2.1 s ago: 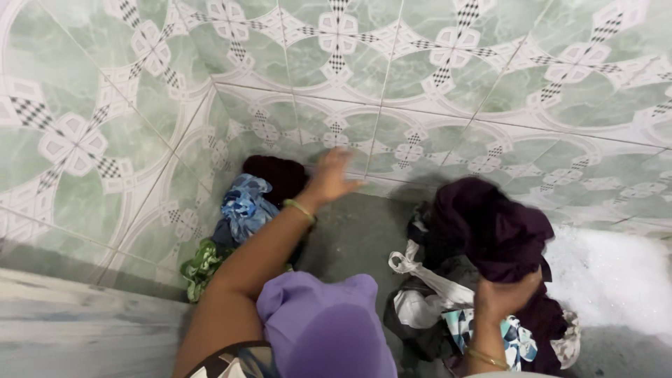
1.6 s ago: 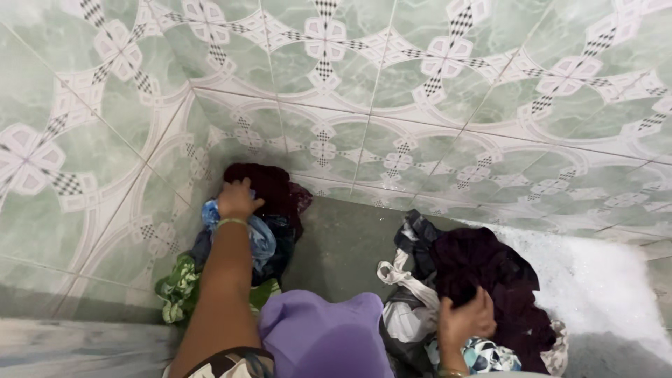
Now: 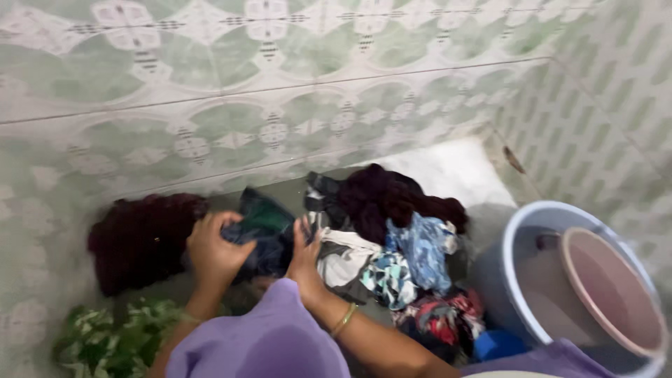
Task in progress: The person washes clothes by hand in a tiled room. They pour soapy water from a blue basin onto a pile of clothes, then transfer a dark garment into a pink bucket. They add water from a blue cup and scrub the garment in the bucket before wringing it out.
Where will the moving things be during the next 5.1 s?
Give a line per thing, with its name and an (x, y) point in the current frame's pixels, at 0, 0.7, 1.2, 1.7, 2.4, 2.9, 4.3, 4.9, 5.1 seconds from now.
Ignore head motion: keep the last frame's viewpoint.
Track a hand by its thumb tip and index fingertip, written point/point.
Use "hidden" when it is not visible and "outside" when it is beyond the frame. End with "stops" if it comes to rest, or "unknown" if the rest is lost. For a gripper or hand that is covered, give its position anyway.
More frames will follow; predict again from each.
dark navy garment: (262, 233) (372, 188) (393, 146) stops
green floral garment: (118, 338) (118, 338) (147, 304) (272, 142) (397, 191) (387, 189) stops
left hand: (252, 243)/(238, 222) (186, 343)/(117, 324) (169, 295)/(138, 285) (259, 150)/(235, 112) (388, 227)/(360, 203) (320, 251)/(306, 244) (332, 259)/(322, 253) (339, 280)/(334, 275) (352, 271)/(343, 265)
right hand: (264, 276)/(302, 220) (382, 229)/(385, 207) (365, 233)/(379, 209) (451, 148)/(472, 116) (516, 235)/(521, 202) (495, 239)/(496, 206) (505, 245)/(507, 212) (519, 240)/(527, 204) (506, 241)/(513, 202)

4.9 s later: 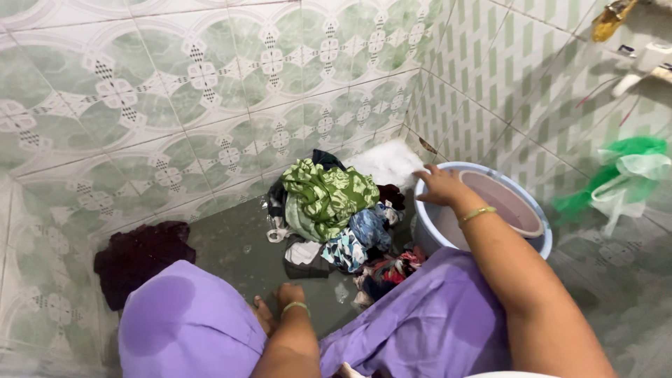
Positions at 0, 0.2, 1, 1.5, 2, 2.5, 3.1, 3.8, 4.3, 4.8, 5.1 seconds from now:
scrub brush: hidden hidden hidden hidden hidden hidden hidden outside (509, 357) (560, 252) (388, 165)
left hand: (294, 284)/(290, 281) (304, 273)/(297, 271) (327, 207)/(323, 214) (325, 205)/(329, 215) (328, 202)/(326, 207) (313, 202)/(325, 218) (332, 212)/(325, 206) (327, 219)/(322, 218) (320, 219)/(314, 214) (340, 209)/(340, 208) (329, 204)/(327, 204)
right hand: (417, 200)/(416, 173) (405, 202)/(402, 173) (437, 236)/(432, 209) (436, 237)/(431, 213) (438, 239)/(433, 215) (440, 240)/(434, 216) (437, 238)/(430, 215) (596, 329)/(600, 329) (476, 371)/(512, 369) (558, 264)/(580, 245) (406, 192)/(402, 165)

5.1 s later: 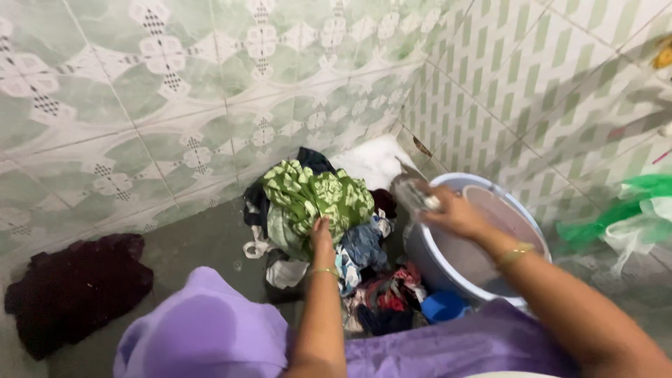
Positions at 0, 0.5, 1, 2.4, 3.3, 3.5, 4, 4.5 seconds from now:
pink bucket: (494, 233) (494, 233) (494, 233) (494, 233) (494, 233) (494, 233) (499, 250) (507, 267)
scrub brush: (414, 193) (352, 200) (337, 208) (431, 158) hidden hidden hidden hidden
left hand: (326, 211)/(324, 209) (325, 214)/(328, 213) (322, 216)/(325, 214) (333, 221)/(332, 221) (324, 233)/(320, 227) (339, 236)/(336, 228) (417, 266)/(417, 258) (487, 267)/(471, 237)
right hand: (424, 219)/(422, 185) (349, 220)/(349, 195) (340, 231)/(335, 202) (422, 170)/(435, 143) outside (537, 377)/outside (487, 297)/(486, 295) (479, 292)/(475, 274)

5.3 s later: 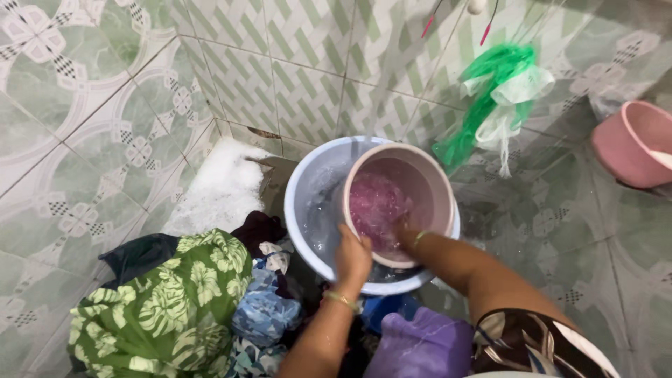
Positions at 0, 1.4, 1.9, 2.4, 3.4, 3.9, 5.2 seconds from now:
pink bucket: (398, 206) (383, 213) (387, 212) (383, 210) (369, 207) (339, 156) (129, 173)
left hand: (364, 235)/(347, 225) (378, 219)/(358, 209) (373, 203)/(352, 186) (344, 228)/(341, 209) (333, 258)/(328, 248) (344, 200)/(363, 195) (61, 168)/(81, 186)
right hand: (389, 241)/(383, 228) (398, 231)/(389, 211) (393, 235)/(388, 215) (346, 243)/(337, 230) (423, 208)/(422, 205) (471, 193)/(443, 164) (264, 131)/(238, 123)

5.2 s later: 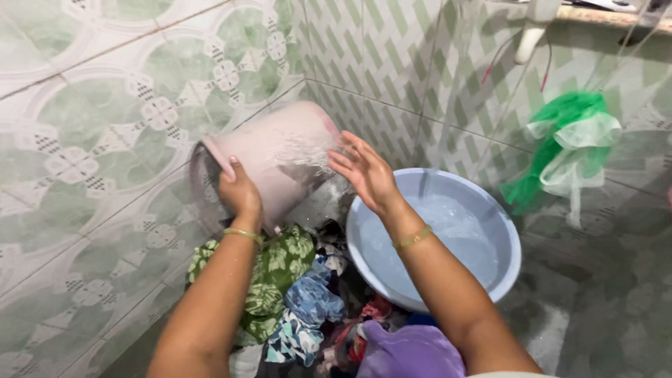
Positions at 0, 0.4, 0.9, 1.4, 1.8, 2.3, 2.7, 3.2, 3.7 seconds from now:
dark navy garment: (253, 227) (253, 227) (253, 227) (253, 227) (253, 227) (253, 227) (253, 227) (262, 219) (323, 214)
green floral garment: (268, 275) (268, 275) (268, 275) (268, 275) (268, 275) (268, 275) (276, 263) (277, 274) (328, 271)
pink bucket: (268, 168) (263, 178) (141, 252) (143, 326) (155, 356) (137, 360) stops
black and grey garment: hidden hidden hidden (203, 285) (203, 285) (203, 285) (209, 276) (216, 267) (268, 248)
left hand: (233, 158)/(239, 172) (203, 197)/(221, 203) (119, 338)/(132, 313) outside outside (238, 325)/(233, 325) (235, 245)/(205, 250) (247, 252)/(251, 249) (307, 238)/(292, 226)
right hand: (364, 148)/(346, 141) (435, 271)/(449, 267) (443, 259)/(448, 257) (445, 258)/(450, 259) (446, 259)/(451, 260) (447, 261)/(451, 261) (452, 270)/(455, 273) (444, 287)/(449, 291) (448, 279)/(454, 284)

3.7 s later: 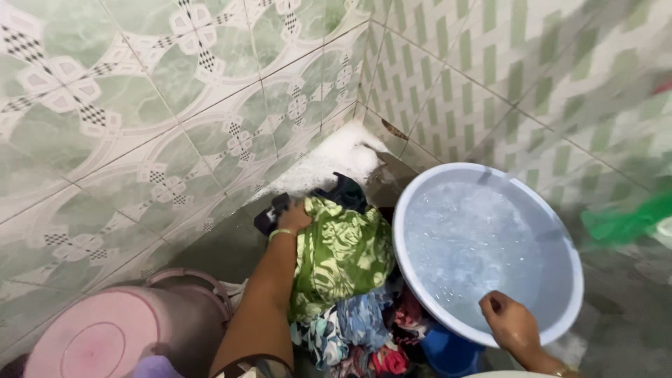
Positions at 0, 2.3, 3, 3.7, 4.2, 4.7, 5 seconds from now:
green floral garment: (338, 255) (320, 249) stops
maroon garment: hidden outside outside (29, 179) (396, 176) (474, 269) (474, 269)
left hand: (319, 213)/(303, 195) outside outside (91, 151)/(36, 143) (346, 169)/(309, 127) (294, 231)/(280, 205) (257, 240)/(245, 218)
right hand: (482, 301)/(484, 304) (465, 263)/(471, 248) (456, 265)/(452, 244) (452, 275)/(446, 252) (492, 260)/(487, 238) outside outside

